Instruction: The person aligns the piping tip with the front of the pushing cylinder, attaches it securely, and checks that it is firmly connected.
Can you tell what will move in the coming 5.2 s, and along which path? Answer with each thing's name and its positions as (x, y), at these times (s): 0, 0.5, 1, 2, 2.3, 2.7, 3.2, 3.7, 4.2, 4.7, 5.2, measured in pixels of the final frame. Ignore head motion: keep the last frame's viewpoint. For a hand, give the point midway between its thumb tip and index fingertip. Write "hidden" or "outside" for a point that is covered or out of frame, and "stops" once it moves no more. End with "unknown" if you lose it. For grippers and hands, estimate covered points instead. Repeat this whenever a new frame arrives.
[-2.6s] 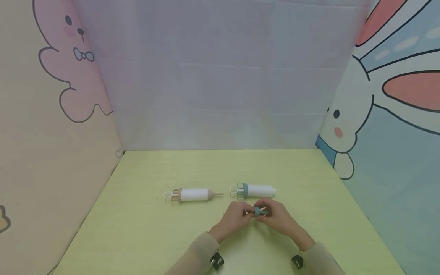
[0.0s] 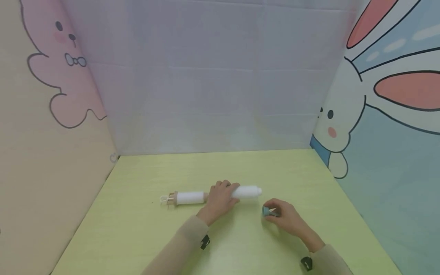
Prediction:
blue piping tip with collar: (269, 212) (268, 209) (266, 204) (260, 206) stops
white piping cylinder with blue handle: (239, 192) (237, 194) (235, 200) (232, 205) stops
left hand: (238, 192) (235, 194) (234, 201) (232, 205) stops
right hand: (263, 212) (262, 209) (261, 206) (254, 207) stops

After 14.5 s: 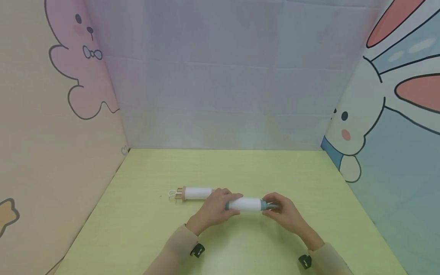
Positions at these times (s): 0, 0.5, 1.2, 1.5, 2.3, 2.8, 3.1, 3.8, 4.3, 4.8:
blue piping tip with collar: (267, 205) (268, 206) (271, 206) (277, 202) (284, 195) stops
white piping cylinder with blue handle: (240, 204) (241, 204) (244, 204) (250, 200) (259, 194) stops
left hand: (240, 205) (241, 205) (245, 204) (250, 201) (258, 194) stops
right hand: (262, 206) (262, 205) (266, 206) (270, 202) (278, 193) stops

